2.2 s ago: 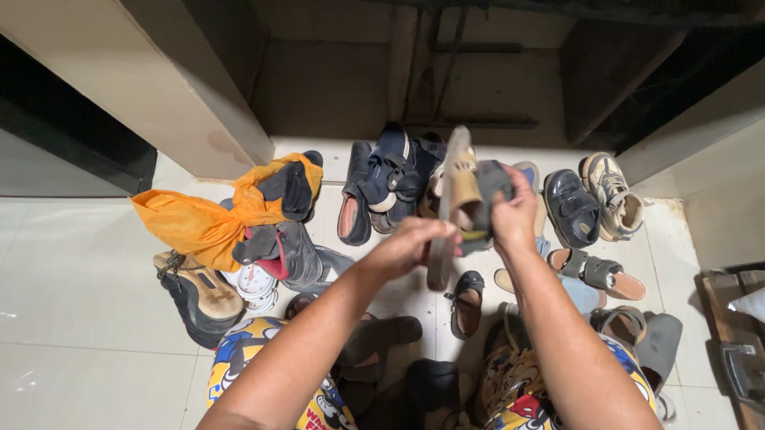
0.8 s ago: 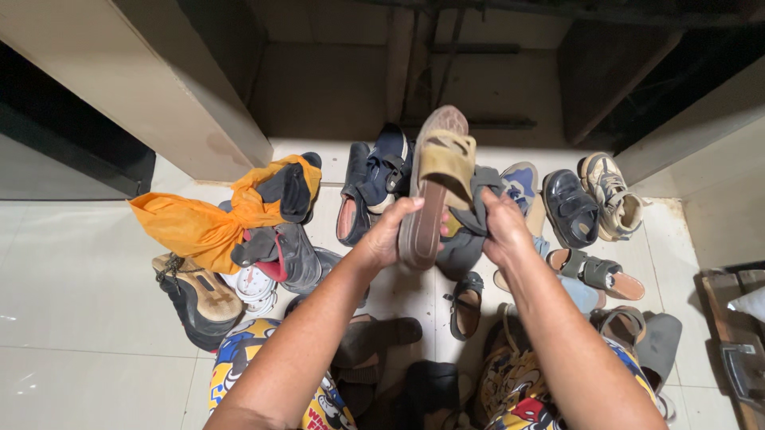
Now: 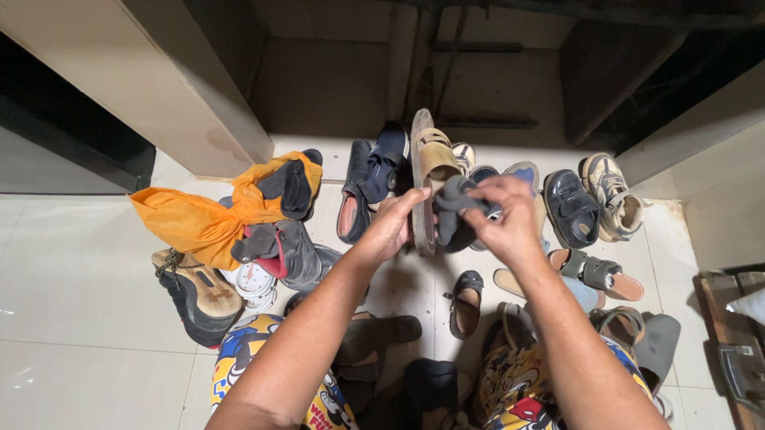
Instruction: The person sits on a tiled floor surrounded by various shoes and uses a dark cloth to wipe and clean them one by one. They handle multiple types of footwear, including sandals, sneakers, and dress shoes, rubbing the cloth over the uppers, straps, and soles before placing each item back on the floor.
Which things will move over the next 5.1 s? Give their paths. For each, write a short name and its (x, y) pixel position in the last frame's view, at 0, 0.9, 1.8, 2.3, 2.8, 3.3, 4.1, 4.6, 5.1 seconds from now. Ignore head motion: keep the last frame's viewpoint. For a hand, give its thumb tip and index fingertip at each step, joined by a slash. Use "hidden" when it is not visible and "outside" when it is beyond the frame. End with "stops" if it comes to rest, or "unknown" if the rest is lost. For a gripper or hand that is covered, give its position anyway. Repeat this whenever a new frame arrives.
brown slide sandal with tan straps: (429, 177) (438, 174) (455, 193) (452, 196) (436, 177) (430, 173) (408, 159) (439, 184) (443, 208)
dark gray and yellow cloth: (458, 211) (449, 198) (467, 228) (457, 238) (442, 221) (440, 224) (434, 200) (472, 241) (467, 244)
left hand: (423, 190)/(434, 199) (428, 193)/(438, 203) (452, 235)/(452, 239) (445, 236)/(443, 239) (429, 216)/(430, 219) (426, 203)/(426, 207) (397, 172)/(412, 177) (424, 204)/(433, 214) (419, 182)/(432, 209)
right hand: (464, 211)/(469, 197) (456, 204)/(450, 191) (496, 191)/(466, 162) (476, 192)/(455, 182) (460, 193)/(433, 191) (456, 201)/(427, 196) (424, 233)/(424, 222) (463, 204)/(488, 185) (471, 199)/(482, 195)

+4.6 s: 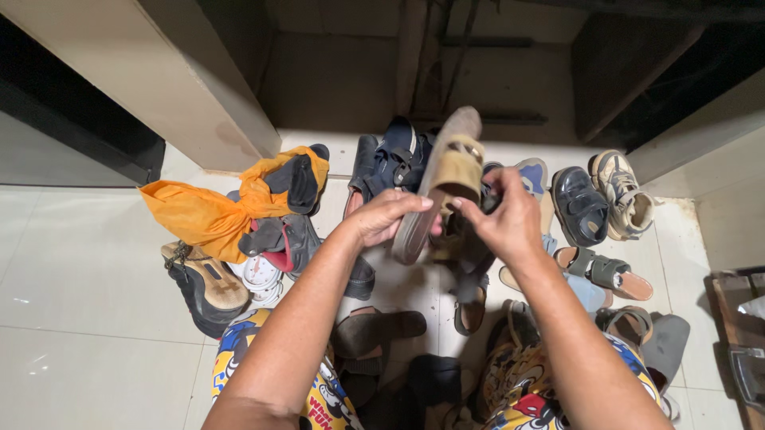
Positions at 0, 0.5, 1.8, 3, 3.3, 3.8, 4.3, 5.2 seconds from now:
brown slide sandal with tan straps: (442, 182) (447, 206) (421, 209) (409, 198) (401, 193) (402, 215) (393, 206) (390, 209)
dark gray and yellow cloth: (476, 239) (471, 242) (457, 245) (440, 178) (432, 222) (453, 197) (458, 205) (462, 205)
left hand: (427, 202)/(437, 211) (422, 179)/(435, 206) (398, 177)/(426, 170) (392, 170)/(411, 149) (398, 166)/(421, 154) (446, 205)/(453, 207) (433, 190)/(441, 204) (438, 199)/(445, 207)
right hand: (467, 202)/(492, 183) (475, 197)/(486, 193) (458, 195)/(469, 197) (456, 211)/(439, 170) (459, 211)/(444, 183) (459, 209)/(450, 189) (461, 206)/(448, 189) (465, 208)/(454, 187)

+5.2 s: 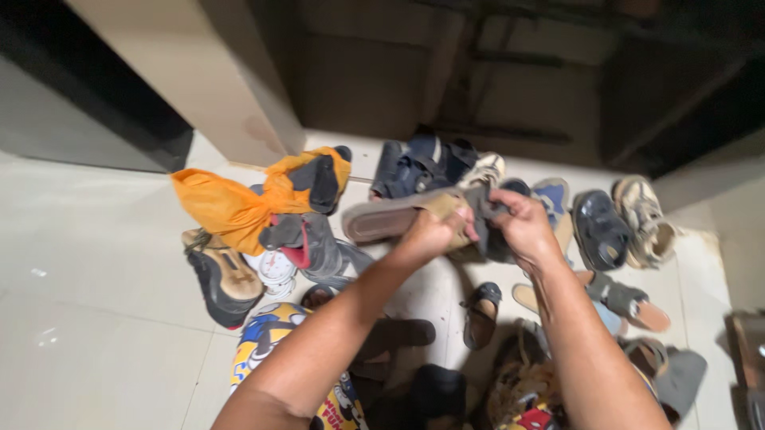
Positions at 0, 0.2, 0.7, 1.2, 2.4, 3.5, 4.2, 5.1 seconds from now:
brown slide sandal with tan straps: (416, 215) (420, 211) (426, 211) (430, 221) (431, 204) (452, 194) (443, 181) (457, 205)
dark gray and yellow cloth: (488, 217) (491, 229) (485, 204) (485, 223) (469, 241) (498, 196) (465, 219) (485, 231)
left hand: (465, 210)/(471, 218) (463, 201)/(470, 214) (465, 216)/(464, 224) (469, 232)/(471, 232) (472, 200)/(476, 211) (423, 176)/(433, 180) (420, 178)/(428, 171) (426, 180)/(452, 191)
right hand: (491, 221)/(481, 199) (507, 219)/(500, 193) (475, 223)/(482, 185) (474, 227)/(478, 190) (491, 214)/(486, 188) (479, 223)/(513, 173) (465, 220)/(482, 188) (489, 211)/(486, 194)

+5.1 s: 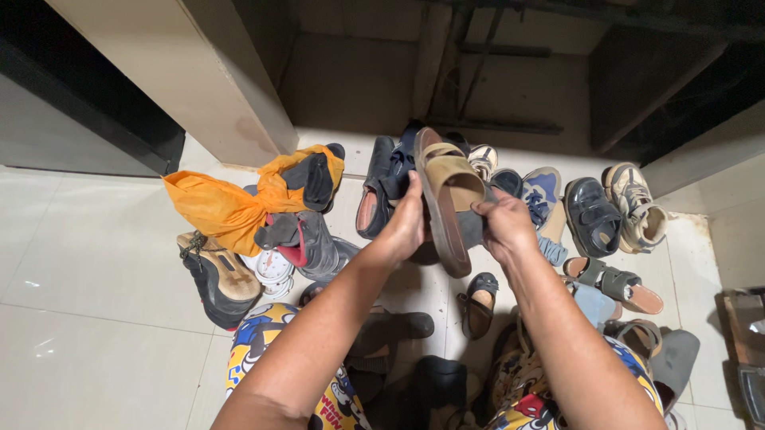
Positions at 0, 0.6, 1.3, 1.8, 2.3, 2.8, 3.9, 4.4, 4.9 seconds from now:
brown slide sandal with tan straps: (445, 197) (424, 179) (463, 190) (451, 190) (453, 193) (407, 164) (425, 175) (454, 194) (439, 188)
dark gray and yellow cloth: (473, 222) (455, 228) (467, 241) (460, 230) (455, 238) (423, 219) (433, 214) (474, 195) (475, 205)
left hand: (412, 174)/(440, 184) (403, 161)/(429, 178) (448, 184)/(455, 186) (442, 186)/(453, 189) (437, 188)/(452, 190) (375, 149)/(410, 156) (390, 168)/(421, 171) (438, 185)/(453, 201) (422, 177)/(435, 205)
right hand: (477, 202)/(474, 185) (462, 216)/(450, 195) (454, 217)/(466, 161) (459, 186)/(458, 151) (439, 212)/(459, 159) (435, 231)/(420, 218) (418, 257)/(416, 212) (461, 204)/(448, 169) (448, 211)/(438, 198)

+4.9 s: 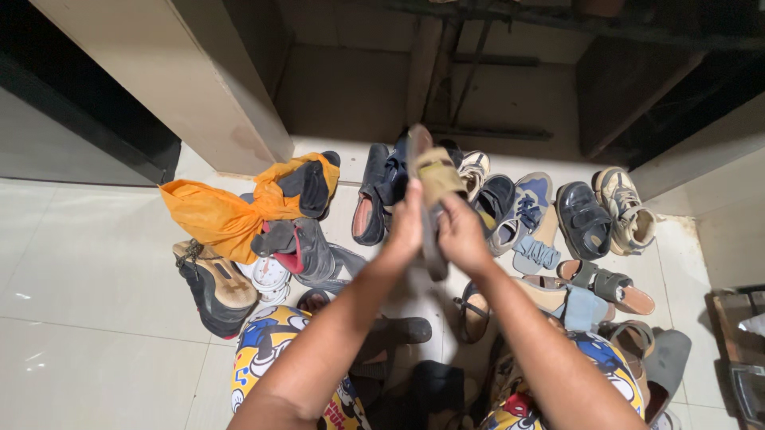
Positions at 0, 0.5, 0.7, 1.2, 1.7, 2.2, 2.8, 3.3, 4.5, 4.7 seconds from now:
brown slide sandal with tan straps: (433, 193) (427, 187) (437, 199) (422, 185) (444, 205) (427, 191) (444, 189) (405, 169) (410, 172) (438, 178)
dark gray and yellow cloth: (469, 210) (431, 230) (447, 219) (467, 230) (458, 191) (460, 205) (473, 199) (427, 217) (440, 212) (450, 207)
left hand: (416, 183)/(429, 210) (409, 175)/(428, 198) (422, 186)/(436, 196) (427, 182)/(404, 171) (450, 208)/(440, 197) (411, 177)/(438, 198) (418, 186)/(422, 188) (396, 184)/(400, 188) (403, 187)/(407, 195) (421, 199)/(426, 206)
right hand: (442, 216)/(432, 203) (434, 228)/(429, 198) (443, 214)/(441, 197) (476, 201)/(485, 175) (468, 178)/(471, 161) (478, 182)/(453, 190) (474, 191)/(480, 176) (432, 213)/(434, 204) (435, 222)/(435, 214) (459, 197)/(460, 193)

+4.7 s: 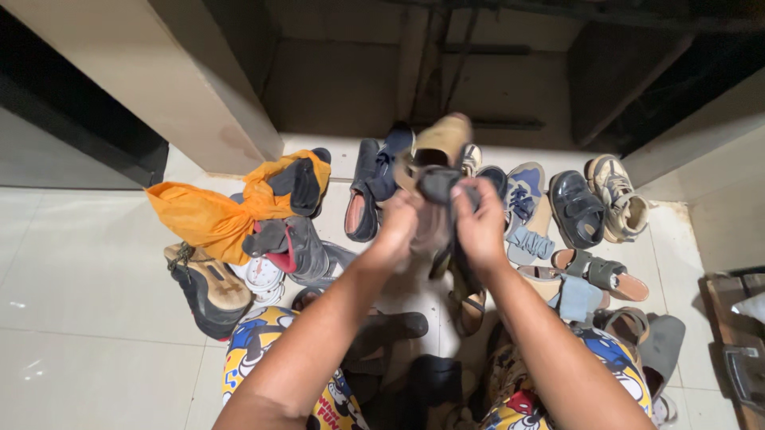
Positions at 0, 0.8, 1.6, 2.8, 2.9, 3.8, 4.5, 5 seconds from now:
brown slide sandal with tan straps: (435, 171) (467, 238) (468, 214) (446, 214) (446, 214) (440, 230) (428, 255) (426, 207)
dark gray and yellow cloth: (447, 201) (478, 187) (532, 212) (479, 212) (480, 214) (470, 204) (443, 193) (471, 238)
left hand: (418, 193)/(423, 199) (455, 243)/(445, 193) (439, 225)/(427, 168) (433, 202)/(415, 192) (433, 204)/(417, 195) (440, 210)/(425, 203) (438, 222)/(427, 218) (418, 185)/(401, 188)
right hand: (456, 190)/(457, 186) (492, 175)/(483, 172) (564, 161)/(561, 160) (477, 192)/(469, 181) (480, 186)/(473, 174) (473, 193)/(468, 180) (455, 212)/(437, 199) (478, 213)/(469, 202)

